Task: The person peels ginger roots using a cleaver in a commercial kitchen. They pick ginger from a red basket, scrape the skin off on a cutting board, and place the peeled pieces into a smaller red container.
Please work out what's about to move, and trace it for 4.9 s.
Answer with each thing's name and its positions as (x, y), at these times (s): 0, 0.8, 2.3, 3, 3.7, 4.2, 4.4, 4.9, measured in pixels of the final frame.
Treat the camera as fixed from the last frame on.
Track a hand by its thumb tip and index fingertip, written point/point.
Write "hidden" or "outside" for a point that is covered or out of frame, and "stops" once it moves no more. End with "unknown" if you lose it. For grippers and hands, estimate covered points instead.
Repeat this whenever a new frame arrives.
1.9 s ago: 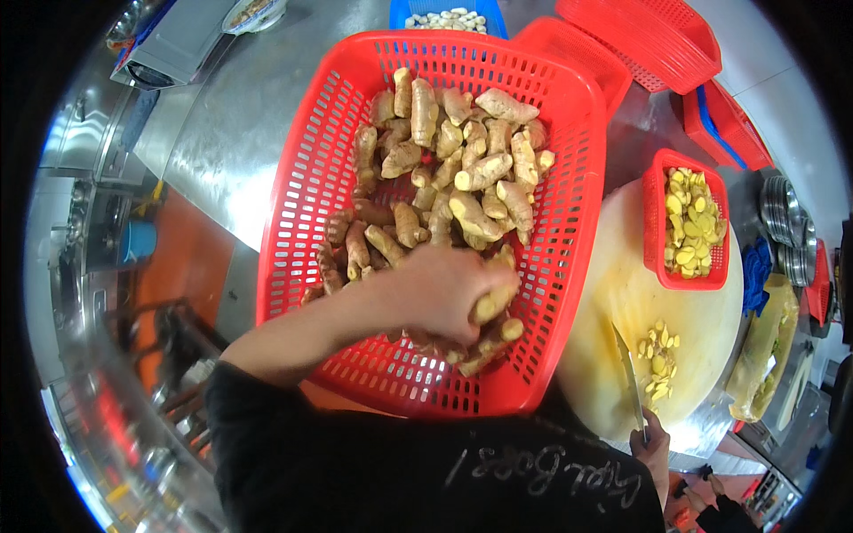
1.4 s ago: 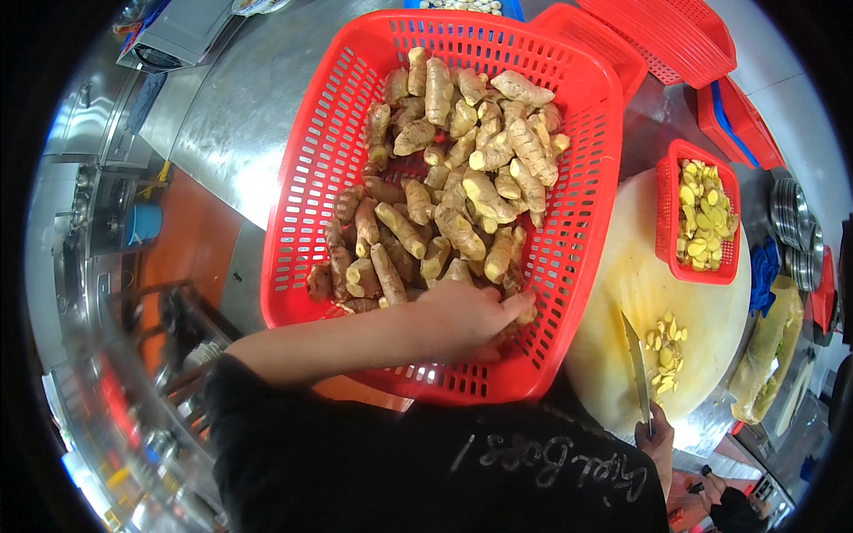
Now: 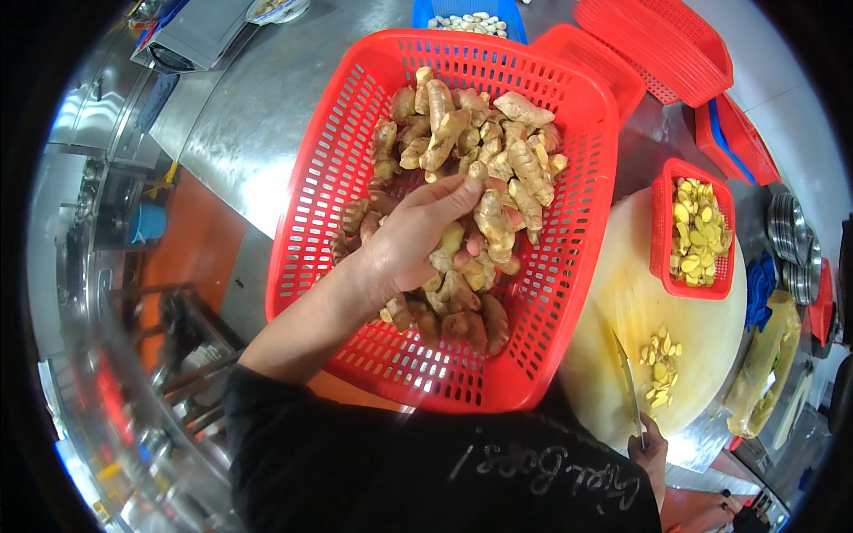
steel cleaver: (629, 386) (629, 384) (627, 384) (628, 384) (629, 385) (629, 380) (621, 383) (617, 374)
knobbly ginger root: (493, 220) (493, 190) (472, 214) (472, 214) (472, 214) (472, 214) hidden hidden
left hand: (475, 182)/(505, 187) (511, 234)/(506, 201) (394, 144)/(449, 170) (423, 148)/(476, 148) (412, 249)/(440, 246) (453, 330)/(477, 316) (455, 298)/(467, 253) (388, 305)/(418, 290)

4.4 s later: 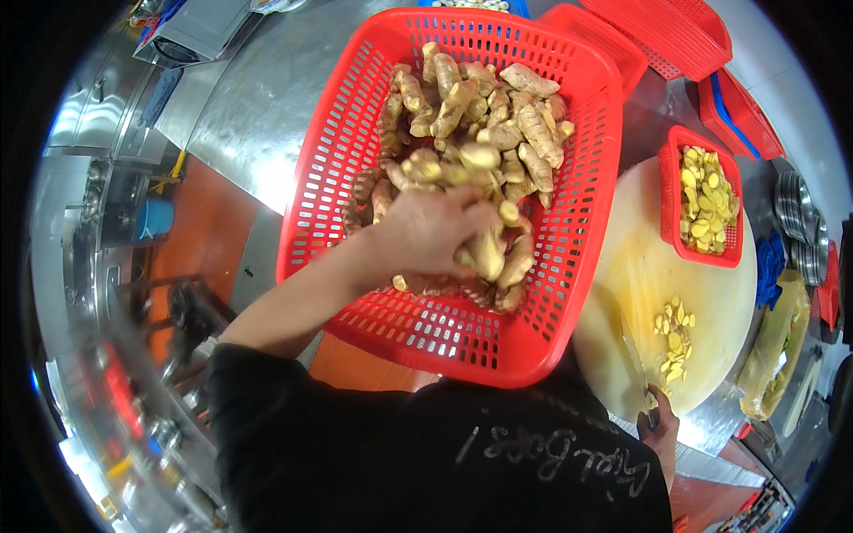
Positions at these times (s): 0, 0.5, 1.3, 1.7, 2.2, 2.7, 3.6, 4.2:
left hand: (468, 263)/(479, 217) (401, 272)/(431, 257) (413, 262)/(439, 238) (365, 247)/(363, 217) (436, 220)/(413, 177) (411, 220)/(412, 202) (408, 190)/(427, 184) (423, 288)/(425, 264)

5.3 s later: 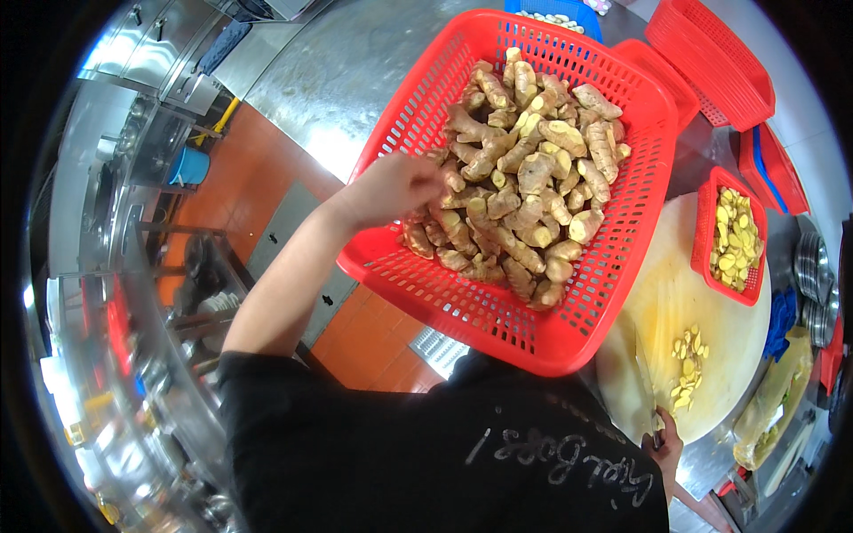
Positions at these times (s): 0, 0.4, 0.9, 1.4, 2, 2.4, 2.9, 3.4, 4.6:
steel cleaver: (641, 373) (638, 373) (638, 370) (639, 375) (669, 374) (663, 375) (661, 362) (663, 357) (669, 376)
small ginger knob: hidden hidden hidden (471, 171) (646, 358) (653, 359) (653, 361) (651, 358) hidden
left hand: (432, 197)/(441, 194) (410, 215)/(424, 205) (429, 253)/(427, 238) (464, 171)/(479, 155) (642, 364)/(650, 359) stops
right hand: (646, 441)/(660, 407) (645, 440)/(658, 407) (648, 439)/(659, 407) (647, 439)/(656, 413) (660, 440)/(668, 422) (658, 443)/(661, 433) (657, 432)/(663, 423) (665, 426)/(670, 412) (668, 438)/(674, 424)

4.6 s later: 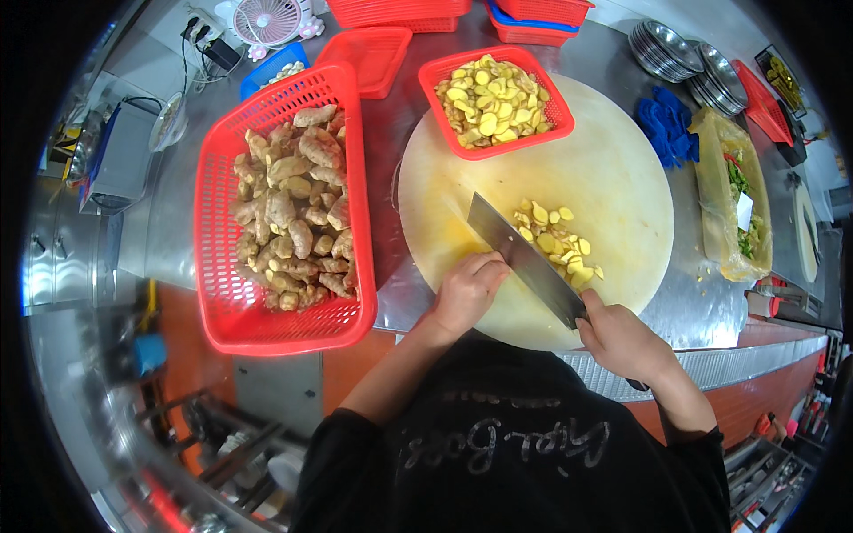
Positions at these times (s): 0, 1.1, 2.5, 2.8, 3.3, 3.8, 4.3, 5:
steel cleaver: (530, 265) (527, 250) (500, 233) (499, 234) (497, 234) (503, 243) (507, 242) (624, 247)
right hand: (583, 323)/(586, 304) (576, 312)/(581, 294) (561, 290)/(563, 269) (561, 290)/(562, 268) (556, 290)/(559, 266) (561, 292)/(565, 271) (564, 292)/(566, 265) (668, 342)/(661, 303)

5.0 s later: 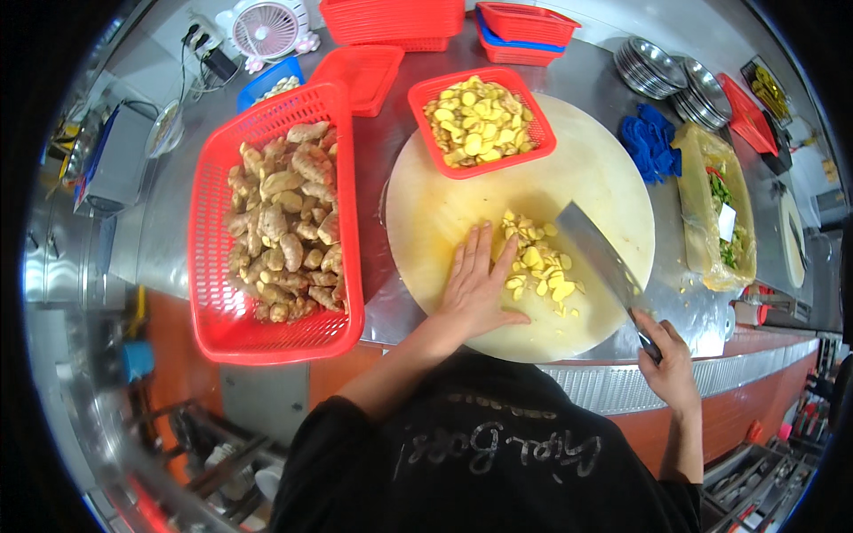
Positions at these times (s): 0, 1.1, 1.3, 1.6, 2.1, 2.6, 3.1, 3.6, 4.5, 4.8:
steel cleaver: (604, 261) (606, 250) (618, 302) (657, 330) (585, 276) (627, 356) (597, 236) (619, 247) (633, 235) (616, 237)
small red basket of sliced ginger: (481, 121) (481, 121) (481, 121) (481, 121) (481, 121) (481, 121) (481, 121) (481, 121) (522, 178) (491, 173)
pile of ginger slices: (538, 263) (477, 117) (477, 117) hidden hidden hidden hidden hidden hidden hidden
left hand: (521, 313)/(510, 233) (507, 125)/(491, 96) (509, 132)/(485, 88) (547, 219)/(551, 177) (507, 296)/(483, 233) (520, 325)/(513, 262) (523, 194)/(494, 132) (497, 137)/(456, 99) (485, 221)/(483, 207) (472, 255)/(471, 251)
right hand: (649, 352)/(641, 315) (639, 326)/(623, 298) (637, 373)/(628, 347) (670, 389)/(662, 366) (604, 354)/(601, 319) (665, 399)/(647, 381) (623, 313)/(609, 285) (646, 314)/(653, 297) (619, 298)/(629, 278) (585, 310)/(590, 289)

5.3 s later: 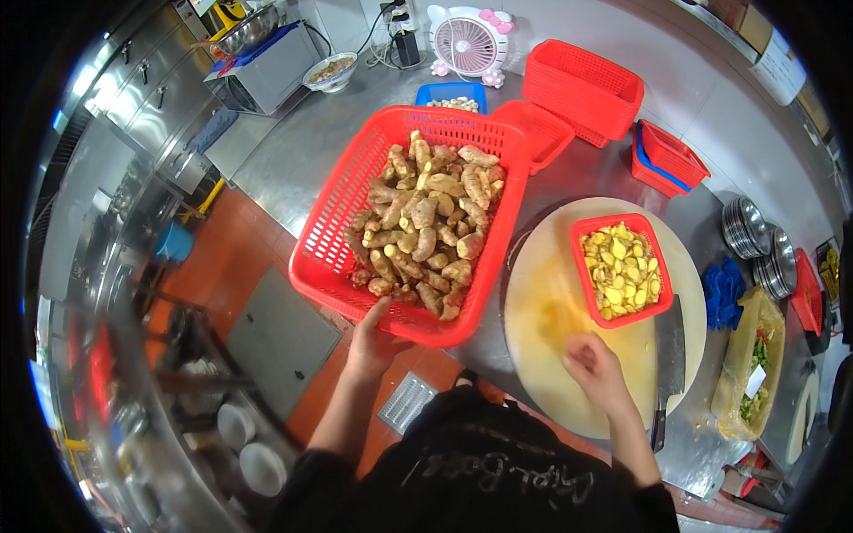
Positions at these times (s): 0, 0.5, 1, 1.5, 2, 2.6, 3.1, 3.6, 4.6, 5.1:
large red basket of ginger roots: (414, 224) (409, 269) (434, 338) outside outside outside outside stops
left hand: (382, 306)/(395, 299) (329, 375)/(341, 347) (301, 396)/(319, 359) outside outside outside outside outside outside unknown
right hand: (565, 362)/(571, 340) (524, 236)/(525, 214) (552, 444)/(579, 414) outside outside outside outside outside outside unknown

